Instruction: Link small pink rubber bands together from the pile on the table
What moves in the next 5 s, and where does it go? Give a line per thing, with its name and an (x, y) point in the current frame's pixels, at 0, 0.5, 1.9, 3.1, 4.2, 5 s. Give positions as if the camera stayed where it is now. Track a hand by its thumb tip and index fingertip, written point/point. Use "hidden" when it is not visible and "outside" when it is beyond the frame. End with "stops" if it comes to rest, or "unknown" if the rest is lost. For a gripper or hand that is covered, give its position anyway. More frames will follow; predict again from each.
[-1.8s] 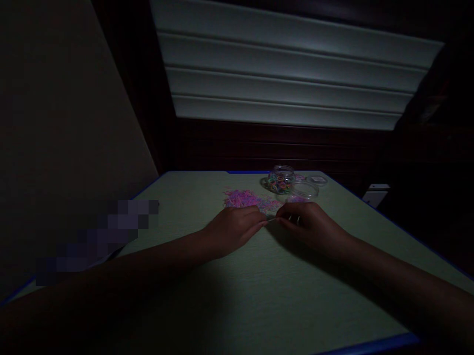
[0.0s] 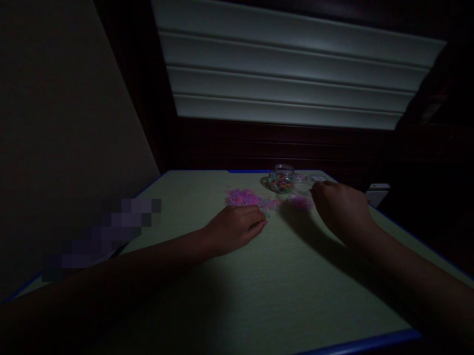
left hand: (264, 224)/(265, 225) (264, 224)/(265, 225) (264, 225)/(263, 226) (264, 224)/(267, 211) (262, 224)/(268, 222) (263, 224)/(268, 221)
right hand: (316, 192)/(320, 198) (310, 194)/(313, 198) (273, 215)/(270, 216) (285, 216)/(278, 218) (283, 220)/(277, 222) (280, 215)/(278, 221)

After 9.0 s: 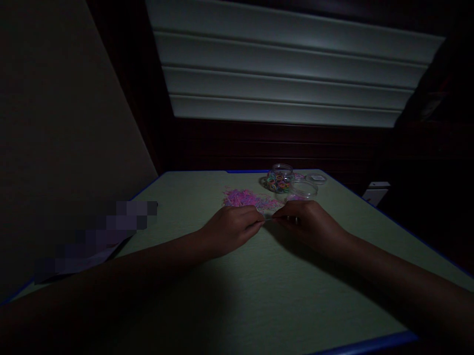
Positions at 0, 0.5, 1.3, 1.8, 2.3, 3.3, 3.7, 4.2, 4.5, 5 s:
small pastel rubber band link: (268, 219) (302, 182) (307, 188) hidden hidden hidden hidden hidden hidden hidden
right hand: (282, 222)/(274, 225) (310, 187)/(307, 186) (313, 189)/(315, 194) (308, 192)/(307, 193) (276, 218)/(274, 218) (273, 215)/(271, 217) (285, 211)/(281, 214) (286, 213)/(281, 215) (284, 215)/(280, 218) (281, 217)/(276, 221)

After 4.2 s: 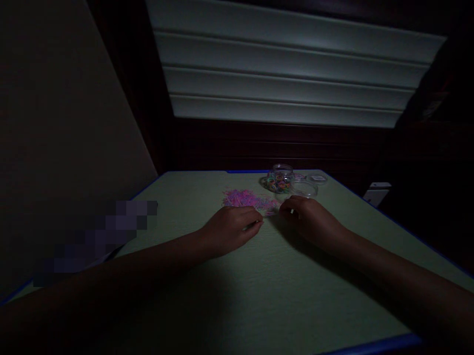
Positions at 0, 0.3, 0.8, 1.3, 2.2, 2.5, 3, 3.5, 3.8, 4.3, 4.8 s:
small blue and pink rubber band link: (272, 213) (272, 215) (269, 218) (268, 218) (269, 215) (269, 216) (268, 217) (269, 220) stops
left hand: (260, 224)/(261, 226) (260, 225)/(261, 226) (260, 225)/(264, 224) (260, 225)/(264, 224) (263, 225)/(265, 216) (262, 225)/(267, 220) (262, 226)/(264, 225) stops
right hand: (286, 213)/(281, 216) (285, 216)/(280, 218) (281, 218)/(276, 222) (282, 218)/(275, 220) (281, 217)/(276, 217) (280, 219)/(275, 219) (279, 221)/(274, 222) (275, 217)/(279, 233) (272, 224)/(271, 232) (275, 223)/(272, 229) (278, 219)/(275, 227)

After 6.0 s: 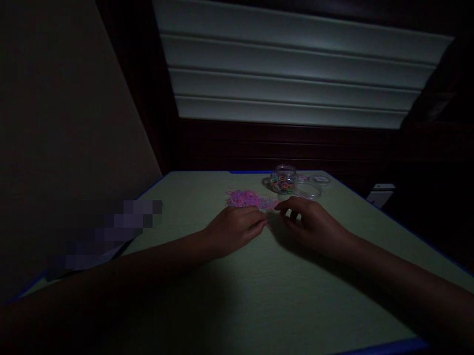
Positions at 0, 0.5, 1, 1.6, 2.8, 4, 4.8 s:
small blue and pink rubber band link: (272, 214) (274, 218) (274, 217) (303, 184) hidden hidden hidden
small pink rubber band: hidden hidden hidden (270, 227) (270, 226) (270, 223) (275, 216)
left hand: (264, 225)/(267, 224) (265, 226)/(267, 224) (266, 226)/(268, 225) (264, 226)/(266, 225) (263, 225)/(267, 226) (264, 226)/(265, 227) (267, 227)/(271, 214)
right hand: (287, 219)/(275, 211) (287, 221)/(279, 222) (288, 220)/(280, 222) (309, 187)/(304, 187) (308, 195)/(303, 195) (277, 227)/(276, 230) (286, 220)/(280, 222)

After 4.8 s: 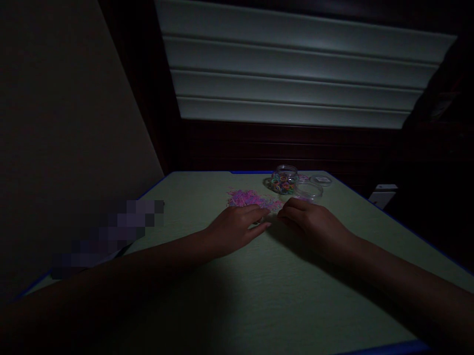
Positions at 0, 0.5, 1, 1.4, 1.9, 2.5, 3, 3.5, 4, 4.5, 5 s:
left hand: (267, 227)/(271, 214) (266, 225)/(271, 221) (266, 225)/(268, 223) (266, 225)/(268, 224) (267, 226)/(268, 226) (267, 227)/(270, 222) (267, 225)/(272, 220) (269, 227)/(271, 223) (269, 230)/(272, 223) (266, 226)/(270, 225) (265, 225)/(268, 225)
right hand: (286, 220)/(281, 222) (286, 222)/(280, 224) (286, 222)/(281, 224) (280, 229)/(276, 220) (282, 226)/(279, 228) stops

